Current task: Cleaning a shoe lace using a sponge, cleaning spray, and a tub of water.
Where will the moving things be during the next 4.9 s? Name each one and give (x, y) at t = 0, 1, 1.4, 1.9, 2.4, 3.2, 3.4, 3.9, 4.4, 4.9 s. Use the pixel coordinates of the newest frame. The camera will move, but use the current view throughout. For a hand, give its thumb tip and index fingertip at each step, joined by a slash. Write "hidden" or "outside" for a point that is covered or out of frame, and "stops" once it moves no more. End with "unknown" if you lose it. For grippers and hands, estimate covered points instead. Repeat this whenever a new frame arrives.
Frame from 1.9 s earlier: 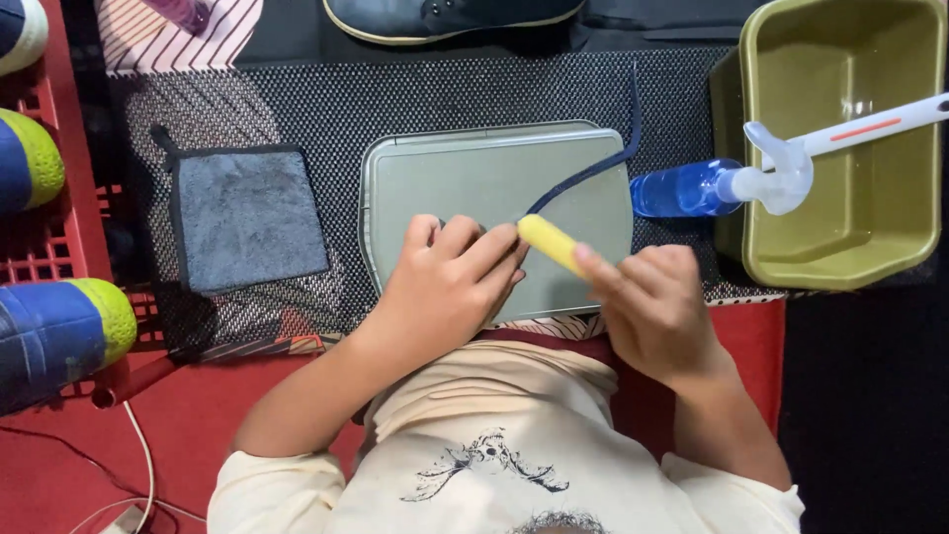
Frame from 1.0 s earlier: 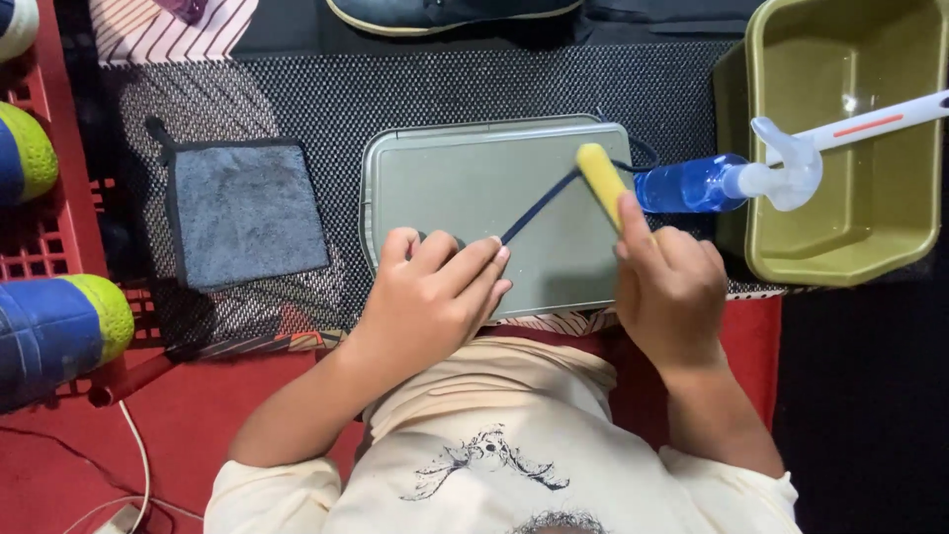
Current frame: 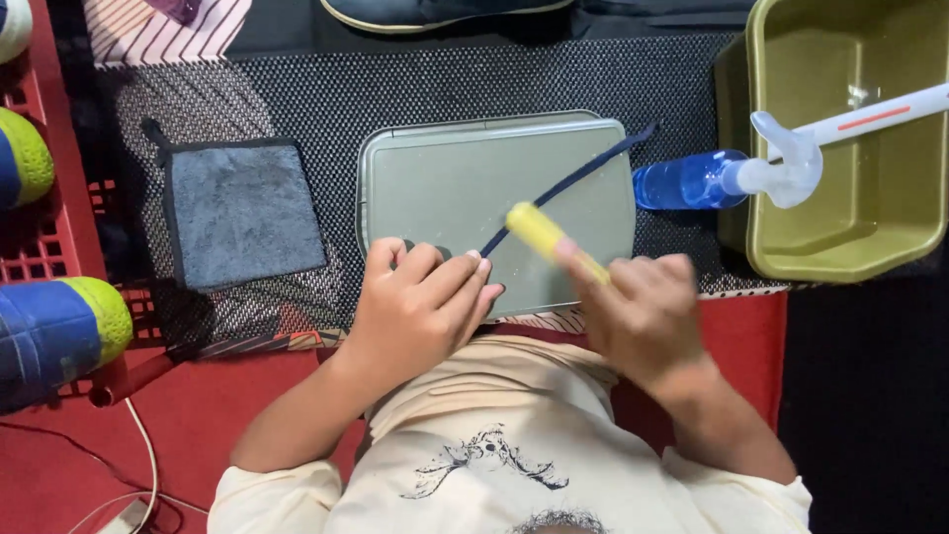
yellow scrub brush: (552, 240) (624, 185) (626, 183) (575, 225) (519, 269) (598, 196) (513, 275) (614, 180) (521, 265) (906, 255)
navy shoelace: (564, 184) (526, 220) (524, 222) (517, 219) (546, 196) (526, 207) (539, 198) (529, 212) (535, 200) (544, 214)
left hand: (493, 286)/(492, 268) (469, 293)/(457, 292) (462, 292)/(440, 312) (461, 282)/(437, 310) (460, 267)/(456, 283) (456, 267)/(464, 269) (458, 266)/(464, 268) (454, 271)/(458, 276) (452, 272)/(451, 281) (457, 275)/(462, 272)
right hand: (595, 283)/(563, 247) (635, 253)/(619, 206) (637, 251)/(621, 202) (606, 281)/(585, 240) (571, 301)/(530, 267) (613, 264)/(577, 228) (562, 302)/(534, 283) (619, 253)/(599, 210) (570, 293)/(541, 259) (876, 312)/(884, 300)

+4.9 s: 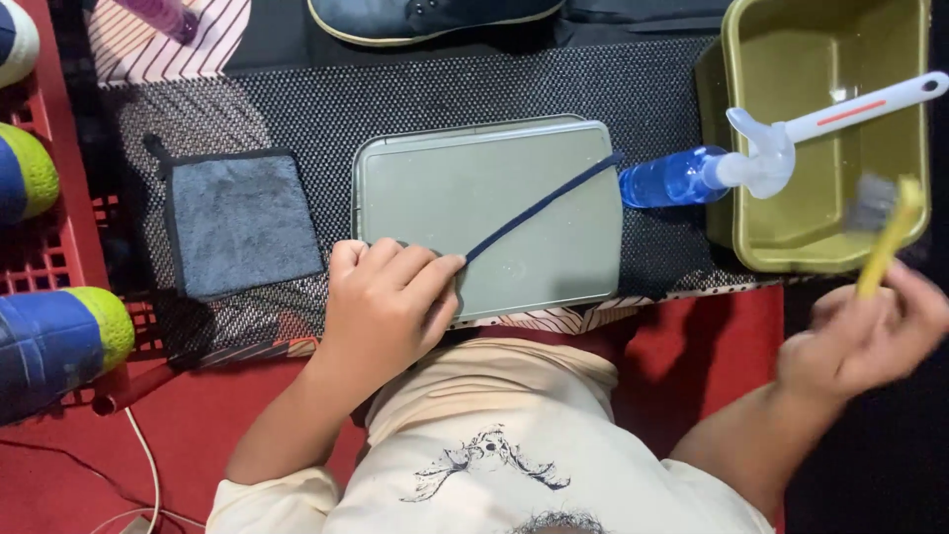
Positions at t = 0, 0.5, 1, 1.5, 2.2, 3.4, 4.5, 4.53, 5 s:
yellow scrub brush: (890, 237) (806, 221) (816, 223) (821, 241) (844, 246) (597, 205) (590, 188) (607, 178) (569, 209)
navy shoelace: (534, 209) (553, 199) (562, 194) (561, 195) (551, 193) (527, 205) (511, 213) (516, 210) (504, 233)
left hand: (451, 272)/(456, 269) (492, 255)/(493, 246) (495, 260)/(512, 236) (492, 262)/(512, 236) (494, 263)/(502, 238) (483, 271)/(485, 245) (430, 285)/(431, 285) (427, 284)/(429, 285) (420, 291)/(421, 295)
right hand: (864, 295)/(872, 283) (819, 247)/(826, 231) (824, 256)/(837, 237) (829, 273)/(841, 254) (821, 278)/(855, 265) (616, 263)/(609, 238) (603, 245)/(592, 210) (610, 242)/(606, 200) (583, 270)/(579, 233)

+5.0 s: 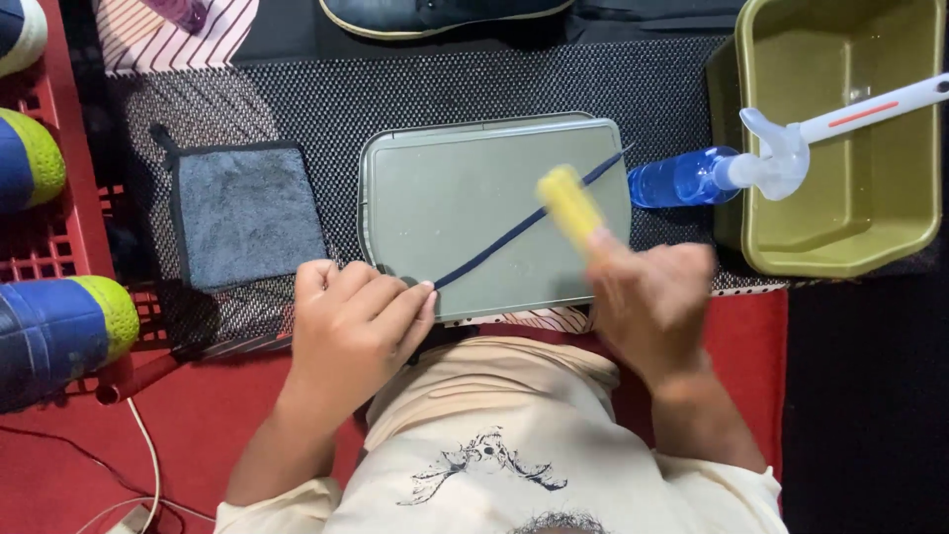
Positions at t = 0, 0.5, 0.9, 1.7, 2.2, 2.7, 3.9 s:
yellow scrub brush: (577, 212) (525, 272) (512, 271) (524, 255) (576, 212) (591, 206) (620, 201)
navy shoelace: (512, 234) (538, 222) (537, 208) (536, 199) (514, 216) (516, 212) (522, 211)
left hand: (426, 289)/(426, 293) (432, 285)/(424, 301) (456, 282)/(448, 292) (472, 272)/(458, 286) stops
right hand: (589, 274)/(586, 236) (572, 302)/(560, 280) (544, 310)/(523, 282) (580, 277)/(566, 251) (606, 270)/(596, 229) (602, 262)/(599, 227) (624, 264)/(626, 223)

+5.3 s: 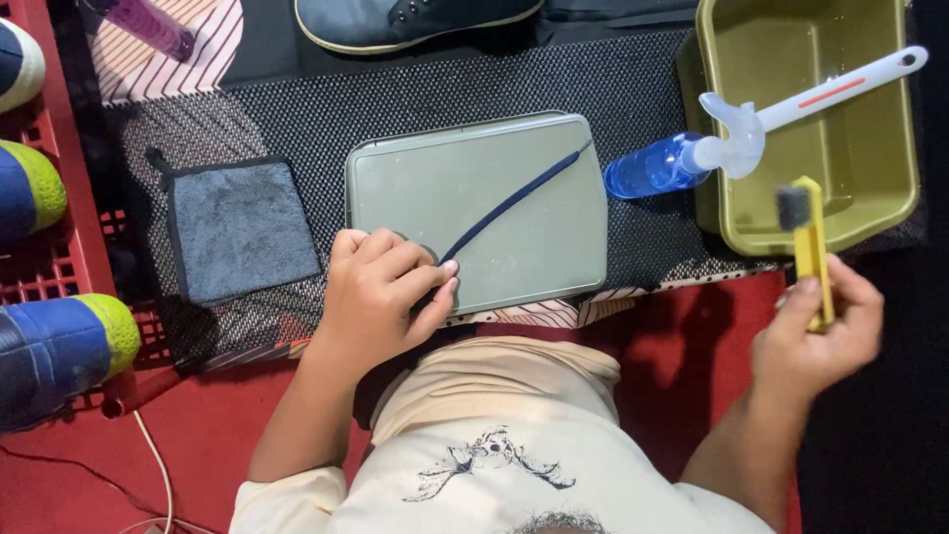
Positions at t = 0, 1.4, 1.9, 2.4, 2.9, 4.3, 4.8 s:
yellow scrub brush: (810, 249) (743, 243) stops
navy shoelace: (507, 203) (509, 203) (502, 204) (480, 207) (500, 242) (535, 325) (483, 286)
left hand: (452, 272)/(447, 280) (448, 274)/(446, 279) (433, 281)/(440, 271) (404, 258)/(425, 243) (381, 259)/(392, 236) (352, 309)/(350, 315) (415, 343)/(396, 339)
right hand: (814, 280)/(825, 266) (759, 273)/(788, 232) (567, 215)/(554, 208) (551, 199)/(550, 206) (630, 232)/(647, 221) (728, 351)/(718, 338) (641, 380)/(624, 367)

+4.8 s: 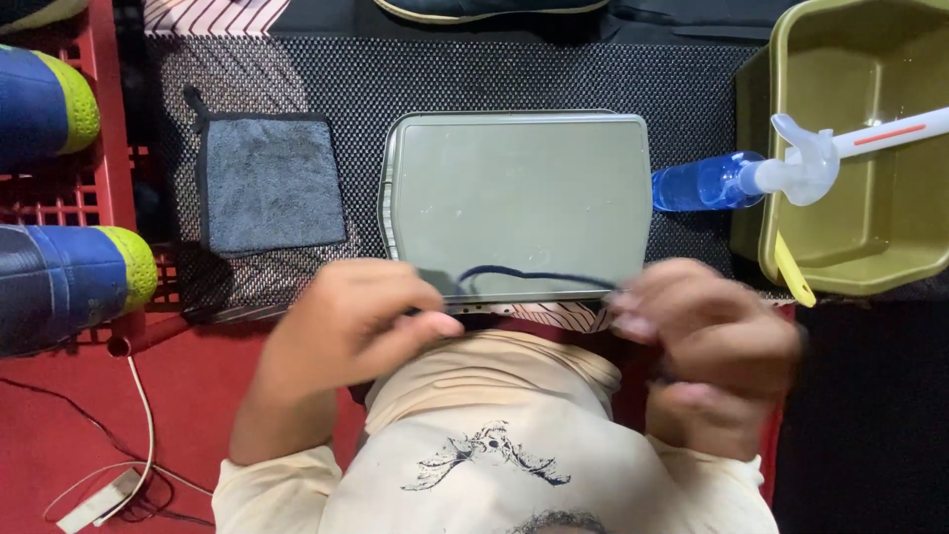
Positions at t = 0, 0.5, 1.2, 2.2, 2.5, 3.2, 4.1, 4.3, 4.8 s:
navy shoelace: (531, 276) (534, 303) (525, 244) (560, 241) (569, 243) (546, 271) (508, 287) (544, 256) (518, 209)
grey microfiber cloth: (271, 184) (271, 184) (271, 184) (271, 184) (271, 184) (282, 182) (390, 145) (461, 161) (486, 201)
left hand: (453, 325)/(431, 318) (426, 316)/(428, 323) (446, 345)/(414, 357) (501, 329)/(498, 305) (486, 292)/(497, 274) (273, 164)/(172, 109) (331, 175)/(294, 114) (412, 196)/(397, 126) (485, 244)/(484, 208)
right hand: (686, 395)/(665, 379) (657, 320)/(661, 322) (640, 203)/(643, 220) (667, 176)/(644, 162) (628, 156)/(633, 137) (559, 178)/(566, 164) (504, 236)/(506, 219) (495, 237)/(498, 225) (519, 216)/(531, 205)

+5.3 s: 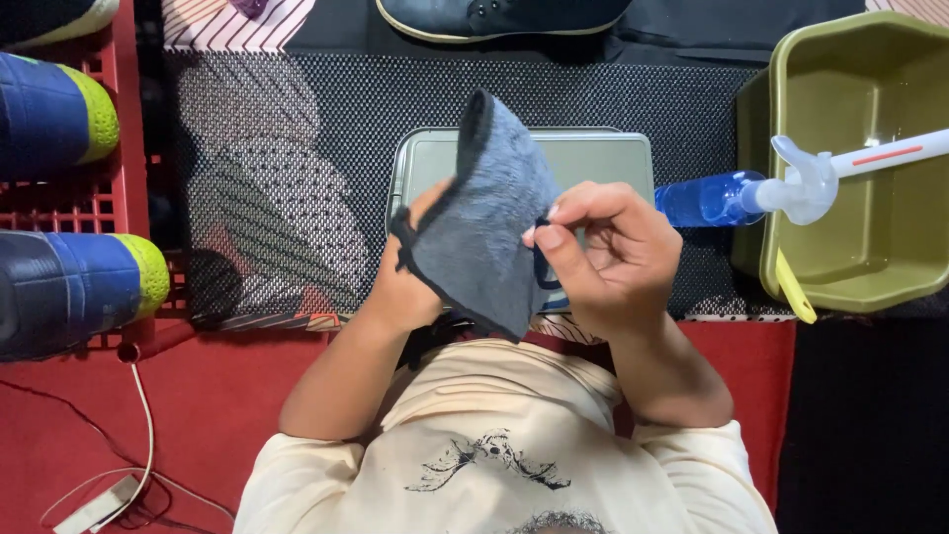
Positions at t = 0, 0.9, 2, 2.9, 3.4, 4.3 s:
navy shoelace: (543, 260) (540, 220) (538, 199) (545, 176) (557, 179) (537, 176)
grey microfiber cloth: (482, 223) (519, 267) (517, 298) (505, 316) (504, 332) (490, 324)
left hand: (486, 232)/(509, 186) (497, 229)/(529, 223) (513, 264)/(494, 286) (501, 267)/(511, 293) (503, 277)/(510, 306) (488, 271)/(507, 297)
right hand: (541, 220)/(552, 223) (537, 215)/(544, 201) (607, 111)/(607, 89) (579, 110)/(565, 91) (581, 83)/(575, 97) (572, 114)/(548, 90)

